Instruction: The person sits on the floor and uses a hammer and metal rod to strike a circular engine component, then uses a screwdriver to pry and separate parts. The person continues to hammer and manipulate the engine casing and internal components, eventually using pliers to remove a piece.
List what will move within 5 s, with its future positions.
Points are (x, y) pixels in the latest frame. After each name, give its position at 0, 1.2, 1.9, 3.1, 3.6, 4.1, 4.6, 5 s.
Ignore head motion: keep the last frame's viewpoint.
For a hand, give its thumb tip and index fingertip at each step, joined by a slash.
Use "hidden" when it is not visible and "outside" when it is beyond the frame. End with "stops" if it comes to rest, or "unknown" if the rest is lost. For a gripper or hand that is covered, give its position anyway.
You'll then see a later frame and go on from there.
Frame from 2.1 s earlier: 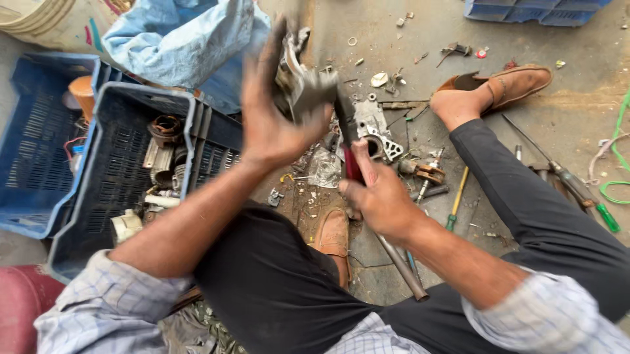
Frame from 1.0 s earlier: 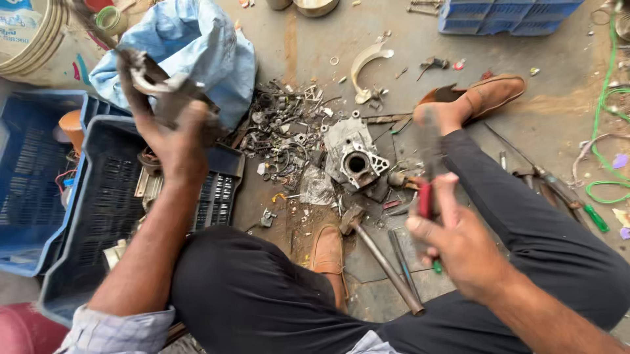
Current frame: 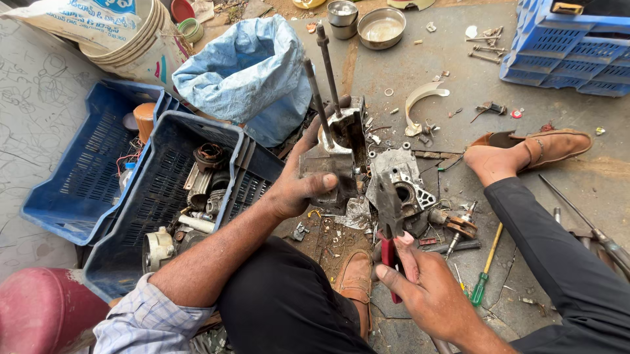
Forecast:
metal engine casing with two long studs: (335, 157) (351, 157) (366, 180) (358, 133) (361, 135) (356, 130) (352, 120) (357, 131)
red-handled pliers: (392, 234) (391, 236) (395, 251) (395, 203) (388, 191) (384, 184) (385, 195) (389, 208)
left hand: (332, 181)/(334, 108) (362, 210)/(375, 132) (366, 222)/(401, 176) (378, 172)/(363, 101) (372, 158)/(351, 82) (373, 150)/(351, 77) (372, 157)/(355, 78) (382, 173)/(368, 87)
right hand: (379, 266)/(398, 272) (385, 280)/(387, 247) (406, 264)/(390, 245) (378, 234)/(382, 233) (374, 213)/(379, 195) (371, 217)/(376, 205) (376, 236)/(380, 228) (376, 242)/(380, 223)

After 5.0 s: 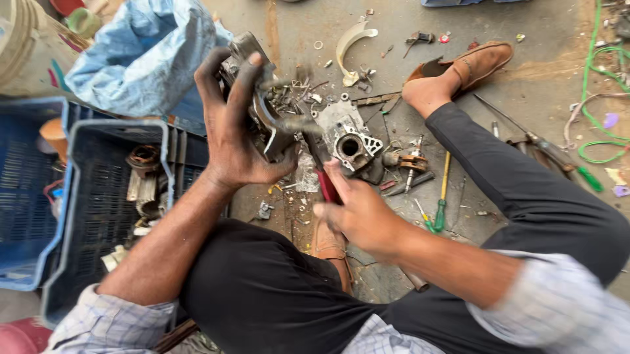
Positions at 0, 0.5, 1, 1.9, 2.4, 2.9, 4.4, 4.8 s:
metal engine casing with two long studs: (256, 98) (248, 115) (245, 116) (228, 123) (242, 123) (250, 124) hidden hidden
red-handled pliers: (324, 169) (341, 166) (382, 156) (332, 197) (316, 188) (319, 190) (379, 176) (376, 172)
left hand: (298, 136)/(248, 49) (293, 149)/(248, 81) (273, 153)/(251, 93) (254, 159)/(197, 77) (268, 165)/(226, 82) (276, 167)/(246, 90) (370, 128)/(349, 112) (348, 121)/(344, 119)
right hand: (318, 205)/(321, 186) (351, 210)/(347, 191) (376, 186)/(383, 185) (326, 224)/(333, 224) (315, 220)/(324, 206) (321, 227)/(316, 206) (372, 204)/(385, 211) (369, 194)/(382, 186)

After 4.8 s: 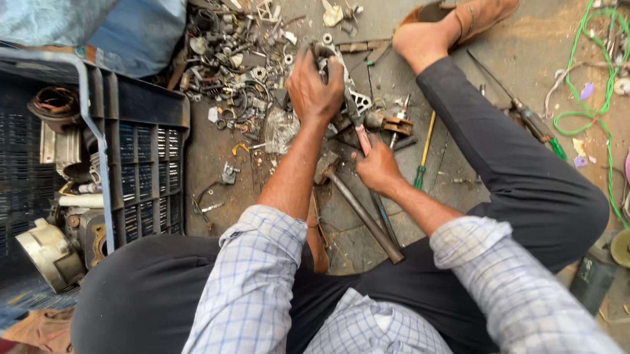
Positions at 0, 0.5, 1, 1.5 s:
left hand: (331, 62)/(325, 59) (330, 79)/(325, 40) (335, 74)/(322, 50) (319, 71)/(313, 55)
right hand: (351, 153)/(365, 144) (350, 146)/(357, 126) (356, 162)/(370, 162) (351, 162)/(361, 162)

